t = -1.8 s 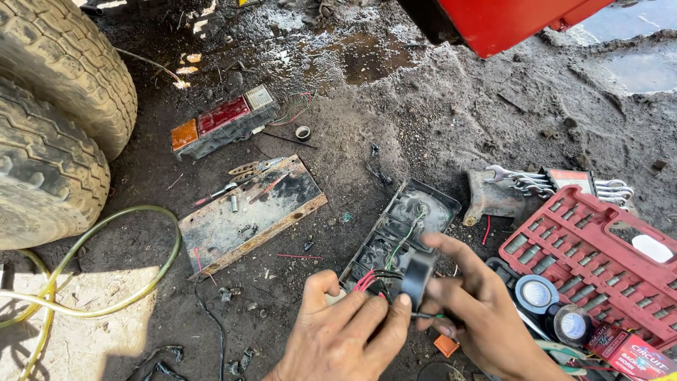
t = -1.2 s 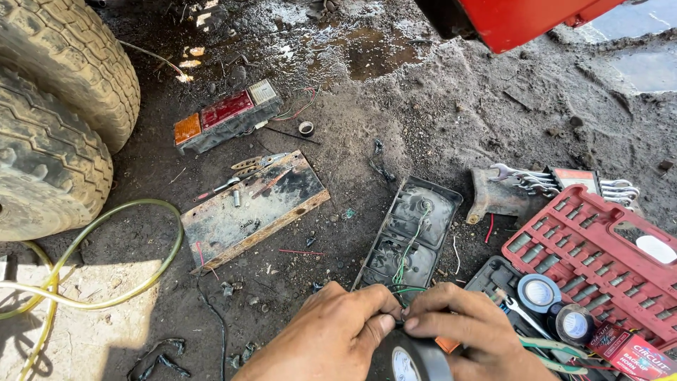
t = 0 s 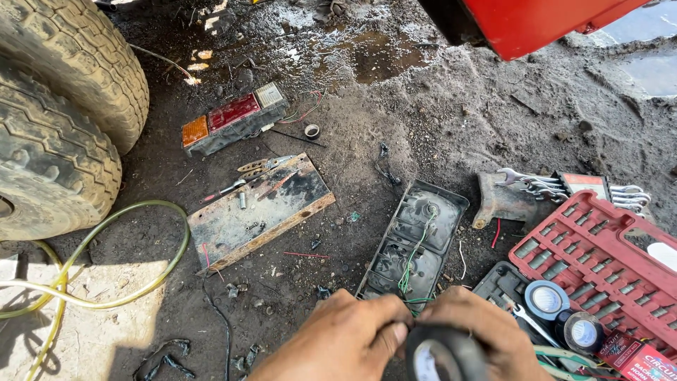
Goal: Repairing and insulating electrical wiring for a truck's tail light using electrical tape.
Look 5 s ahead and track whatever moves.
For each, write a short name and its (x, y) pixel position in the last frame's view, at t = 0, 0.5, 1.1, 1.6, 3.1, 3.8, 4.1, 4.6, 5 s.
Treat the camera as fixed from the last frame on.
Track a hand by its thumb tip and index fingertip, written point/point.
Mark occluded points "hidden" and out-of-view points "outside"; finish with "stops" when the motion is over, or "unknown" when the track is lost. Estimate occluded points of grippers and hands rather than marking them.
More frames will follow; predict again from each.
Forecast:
black electrical tape roll: (444, 356) (434, 281) (404, 330) (398, 289) (405, 272) (421, 354) (439, 281) (391, 280) (411, 346)
tail light wires with white connector: (410, 312) (373, 292) (392, 312) (388, 287) (354, 284) (398, 307) (357, 285) (408, 293) (393, 300)
left hand: (403, 330)/(400, 326) (405, 344)/(422, 315) (386, 316)/(390, 308) (360, 294)/(384, 277) (380, 339)/(392, 296) (387, 315)/(385, 313) (384, 326)/(391, 290) (362, 305)/(385, 277) (384, 299)/(382, 296)
right hand: (430, 344)/(428, 316) (430, 289)/(425, 299) (435, 335)/(412, 326) (423, 317)/(418, 267) (429, 298)/(416, 250) (420, 349)/(405, 314) (430, 286)/(415, 289) (411, 326)/(405, 264) (406, 338)/(405, 298)

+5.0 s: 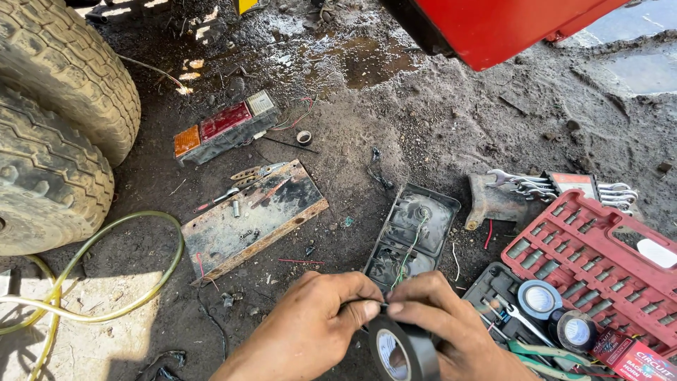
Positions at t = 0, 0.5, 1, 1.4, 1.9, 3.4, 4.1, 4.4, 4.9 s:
black electrical tape roll: (402, 350) (405, 263) (363, 318) (365, 303) (373, 303) (359, 282) (354, 253) (335, 246) (327, 237)
tail light wires with white connector: (384, 304) (338, 272) (379, 289) (386, 285) (362, 288) (337, 250) (324, 230) (331, 203) (314, 197)
left hand: (374, 303)/(373, 300) (362, 327)/(391, 277) (373, 285)/(374, 276) (374, 281)/(372, 275) (363, 287)/(374, 272) (356, 258)/(364, 264) (353, 247)/(347, 245) (357, 225)/(353, 224) (348, 194)/(348, 197)
right hand: (398, 341)/(395, 302) (408, 271)/(399, 275) (397, 338)/(380, 319) (402, 315)/(372, 311) (397, 294)/(378, 289) (389, 288)/(395, 256) (375, 245)/(379, 234) (363, 230)/(368, 215) (349, 203)/(362, 196)

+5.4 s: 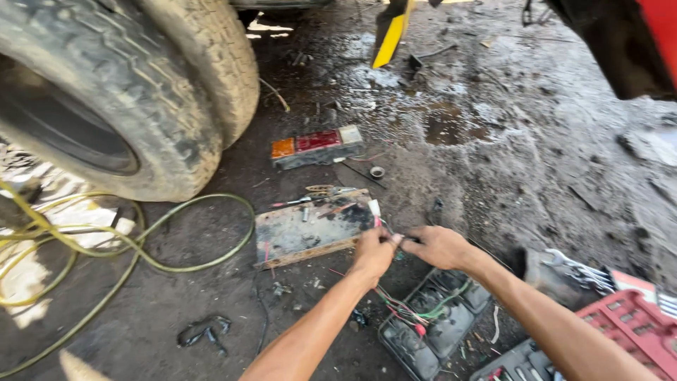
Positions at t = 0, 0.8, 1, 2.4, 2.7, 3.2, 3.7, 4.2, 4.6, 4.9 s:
black electrical tape roll: (410, 240) (520, 330) (542, 350) stops
tail light wires with white connector: (381, 228) (431, 262) (436, 268) (426, 283) (428, 284) (428, 287) (433, 297) (428, 283) (438, 281) (436, 263)
left hand: (402, 236)/(398, 242) (429, 282)/(426, 287) (412, 279)/(414, 284) (423, 277)/(418, 278) (419, 273)/(417, 276) (428, 277)/(418, 279) (440, 275)/(435, 268) (419, 284)/(425, 291) (427, 280)/(434, 297) (425, 268)/(425, 283)
right hand: (403, 245)/(407, 233) (509, 348)/(521, 346) (491, 329)/(496, 322) (440, 276)/(438, 265) (443, 274)/(440, 265) (446, 288)/(432, 272) unknown

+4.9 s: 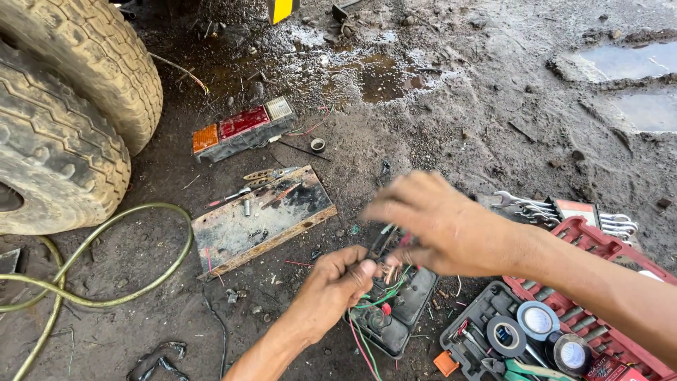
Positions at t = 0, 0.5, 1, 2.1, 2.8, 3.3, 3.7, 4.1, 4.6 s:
tail light wires with white connector: (385, 259) (364, 228) (354, 233) (340, 211) (343, 248) (367, 234) (347, 226) (350, 235) (345, 231)
left hand: (376, 265)/(380, 281) (340, 243)/(349, 255) (322, 247)/(330, 256) (327, 263)/(334, 261) (324, 259)/(331, 252) (328, 283)/(338, 280) (350, 270)/(356, 274) (320, 243)/(326, 241) (340, 241)/(340, 240)
right hand: (396, 269)/(372, 230) (394, 227)/(370, 224) (391, 228)/(386, 214) (378, 183)/(359, 183) (364, 232)/(338, 228) (391, 184)/(386, 180) (368, 196)/(363, 194) (359, 198)/(360, 201) (359, 194)/(356, 200)

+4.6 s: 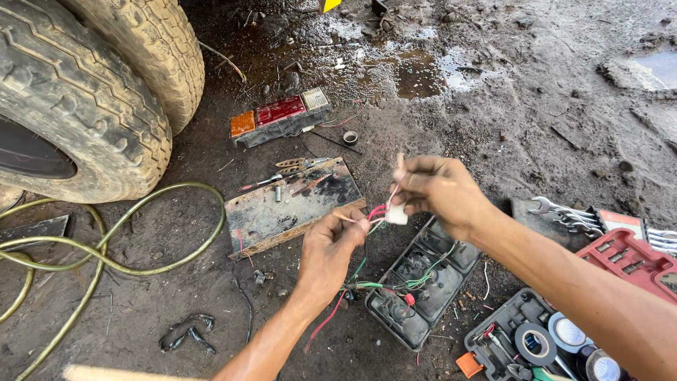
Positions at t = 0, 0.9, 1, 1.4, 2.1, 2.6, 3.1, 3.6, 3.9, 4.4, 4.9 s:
tail light wires with white connector: (374, 220) (371, 260) (370, 264) (377, 264) (386, 278) (387, 278) (389, 280) (388, 282) (390, 274) (398, 282) (401, 287)
left hand: (368, 230)/(368, 228) (358, 262)/(369, 260) (344, 255)/(353, 251) (361, 259)/(363, 250) (370, 257)/(377, 260) (368, 267)/(375, 258) (378, 268)/(381, 265) (369, 254)/(380, 264) (372, 259)/(370, 252) (383, 273)/(381, 257) (384, 284)/(386, 270)
right hand: (391, 185)/(388, 190) (372, 239)/(361, 233) (372, 250)/(362, 249) (381, 252)/(374, 253) (384, 263)/(377, 246) (387, 267)/(375, 231) (392, 269)/(388, 257) (397, 271)/(390, 258) (399, 266)/(393, 254) (399, 268)/(394, 260) (406, 275)/(403, 267)

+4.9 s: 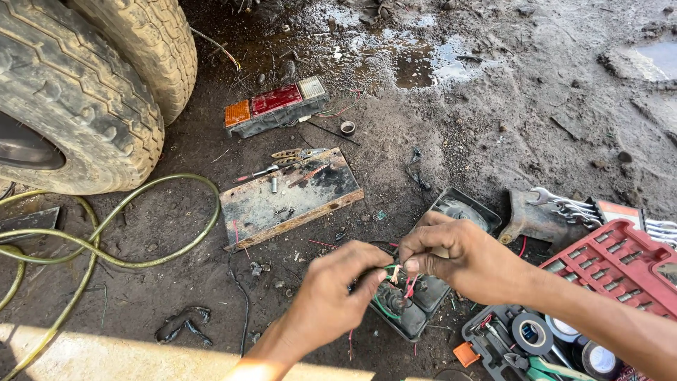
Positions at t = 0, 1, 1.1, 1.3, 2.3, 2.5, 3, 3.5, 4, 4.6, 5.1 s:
tail light wires with white connector: (402, 279) (398, 286) (398, 300) (396, 297) (387, 309) (377, 316) (385, 312) (383, 335) (397, 333) (402, 328) (401, 351)
left hand: (385, 276)/(387, 262) (379, 264)/(380, 267) (383, 266)/(385, 269) (393, 276)/(389, 276) (384, 272)/(384, 276) (377, 278)/(377, 282) (387, 298)/(383, 294) (384, 304)/(385, 306) (400, 311)/(394, 311) (403, 315)/(394, 312) (410, 334)/(404, 332)
right hand: (407, 268)/(404, 259) (399, 265)/(395, 259) (398, 275)/(397, 264) (395, 284)/(395, 265) (410, 284)/(407, 266) (423, 283)/(404, 265) (411, 301)/(403, 287) (425, 312)/(398, 299) (426, 322)/(410, 295) (421, 307)/(417, 309) (451, 342)/(420, 317)

